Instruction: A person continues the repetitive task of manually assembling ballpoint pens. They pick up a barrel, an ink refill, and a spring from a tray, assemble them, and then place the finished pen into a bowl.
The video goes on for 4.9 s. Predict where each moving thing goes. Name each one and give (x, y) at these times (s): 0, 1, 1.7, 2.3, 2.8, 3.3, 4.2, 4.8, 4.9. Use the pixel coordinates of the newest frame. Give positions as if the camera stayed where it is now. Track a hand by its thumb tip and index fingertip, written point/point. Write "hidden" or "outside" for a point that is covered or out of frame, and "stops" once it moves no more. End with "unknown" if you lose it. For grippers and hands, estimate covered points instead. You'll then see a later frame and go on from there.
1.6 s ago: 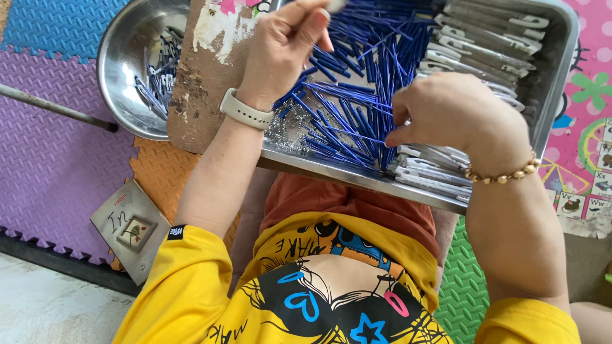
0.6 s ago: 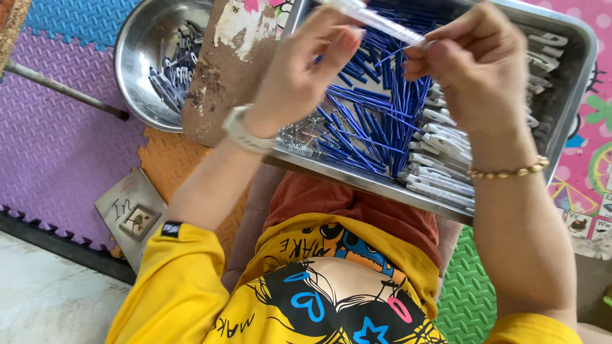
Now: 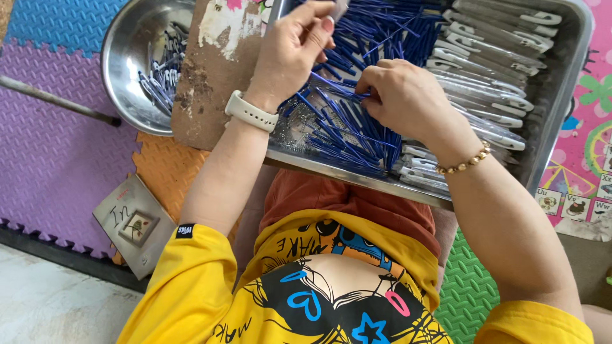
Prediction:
translucent pen barrel with white clip: (336, 10) (323, 8) (338, 14) (336, 6) (339, 13) (360, 56) (360, 57) (354, 56) (354, 56)
blue ink refill: hidden hidden hidden (350, 92) (357, 75) (419, 44) stops
left hand: (331, 23)/(342, 7) (319, 16)/(338, 1) (331, 25)/(346, 18) (328, 21)/(345, 13) (330, 29)/(347, 21) (351, 62)/(366, 58) (348, 61)/(367, 54) (351, 68)/(365, 55) (351, 68)/(365, 56)
right hand: (363, 103)/(363, 91) (337, 122)/(341, 102) (340, 121)/(348, 115) (345, 110)/(346, 95) (354, 87)/(345, 74) (386, 40)/(396, 38) (392, 39)/(397, 38) stops

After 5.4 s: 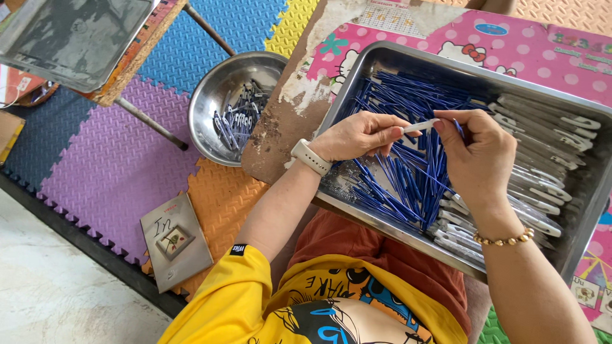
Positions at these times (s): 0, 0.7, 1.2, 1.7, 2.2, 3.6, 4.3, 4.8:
translucent pen barrel with white clip: (411, 128) (409, 126) (410, 130) (413, 126) (408, 117) (392, 112) (444, 114) (454, 114)
blue ink refill: (458, 127) (456, 128) (466, 125) (459, 123) (443, 112) (424, 132) (448, 121) (477, 112)
left hand: (401, 135)/(418, 136) (399, 131)/(416, 135) (401, 134)/(417, 138) (399, 131)/(415, 132) (396, 122)/(419, 120) (389, 113)/(394, 95) (403, 142)/(410, 129) (402, 138)/(409, 129)
right hand: (439, 120)/(437, 115) (439, 119)/(434, 115) (442, 115)/(440, 114) (436, 120)/(436, 123) (450, 118)/(442, 103) (403, 143)/(413, 139) (419, 123)/(426, 122) (453, 113)/(452, 110)

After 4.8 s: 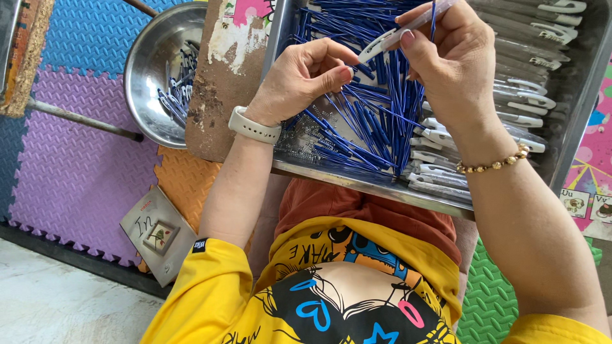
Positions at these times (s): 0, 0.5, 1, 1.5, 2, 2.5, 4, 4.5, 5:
translucent pen barrel with white clip: (406, 30) (404, 32) (419, 23) (412, 38) (434, 16) (411, 29) (394, 67) (418, 41) (383, 33)
blue ink refill: (433, 21) (419, 31) (424, 23) (410, 53) (447, 24) (437, 30) (401, 30) hidden hidden
left hand: (350, 76)/(359, 62) (351, 73)/(354, 70) (346, 68)/(350, 62) (344, 68)/(349, 69) (340, 57)/(340, 57) (352, 81)/(358, 69) (342, 54)/(351, 61) (314, 33)/(364, 57) (318, 28)/(365, 37)
right hand: (405, 29)/(403, 26) (390, 39)/(388, 34) (397, 38)/(392, 29) (388, 51)/(387, 44) (415, 30)/(410, 29) (394, 31)/(400, 41) (395, 48)/(394, 30) (455, 16)/(451, 17) outside/(470, 19)

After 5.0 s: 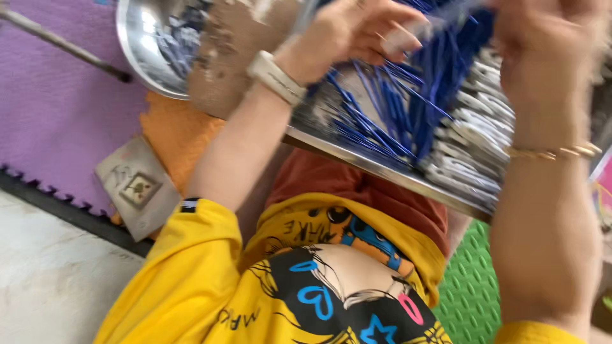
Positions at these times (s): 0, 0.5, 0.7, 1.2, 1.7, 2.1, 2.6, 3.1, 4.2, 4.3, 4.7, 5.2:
translucent pen barrel with white clip: (435, 21) (445, 71) (435, 48) (454, 47) (456, 35) (453, 27) (491, 14) (510, 16) (441, 55) (436, 56) stops
blue ink refill: hidden hidden hidden hidden hidden (539, 26) (553, 17) (582, 16) (464, 39) (460, 42) (454, 40) (449, 41)
small metal spring: hidden hidden hidden hidden hidden hidden hidden (413, 32) (415, 46) stops
left hand: outside/(424, 21) (394, 28)/(422, 32) (393, 27)/(422, 36) (392, 20)/(432, 44) (409, 61)/(418, 57) (405, 48)/(406, 46) (399, 32)/(396, 35) (402, 39)/(401, 35) (406, 48)/(405, 45) (407, 49)/(406, 43) (410, 65)/(408, 56) (411, 65)/(418, 38)
right hand: outside/(537, 22) (435, 51)/(454, 41) (437, 64)/(448, 36) (493, 17)/(485, 20) (503, 8)/(501, 17) (495, 4)/(492, 12) (503, 6)/outside outside (426, 57)/(441, 59) (423, 58)/(435, 59) (424, 53)/(429, 58) (424, 53)/(421, 55)

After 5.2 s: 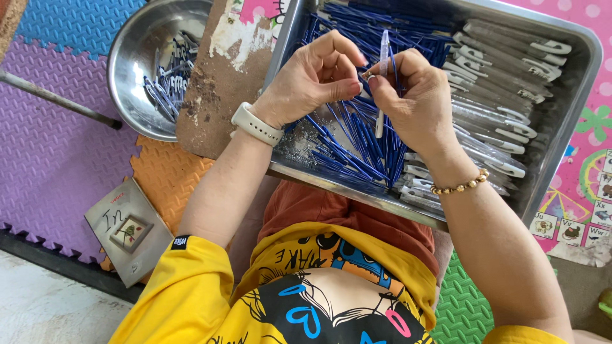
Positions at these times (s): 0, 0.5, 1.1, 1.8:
blue ink refill: (394, 69) (398, 62) (410, 61) (393, 73)
left hand: (361, 91)/(364, 68) (364, 92)/(366, 71) (355, 71)/(350, 63) (359, 78)/(347, 72)

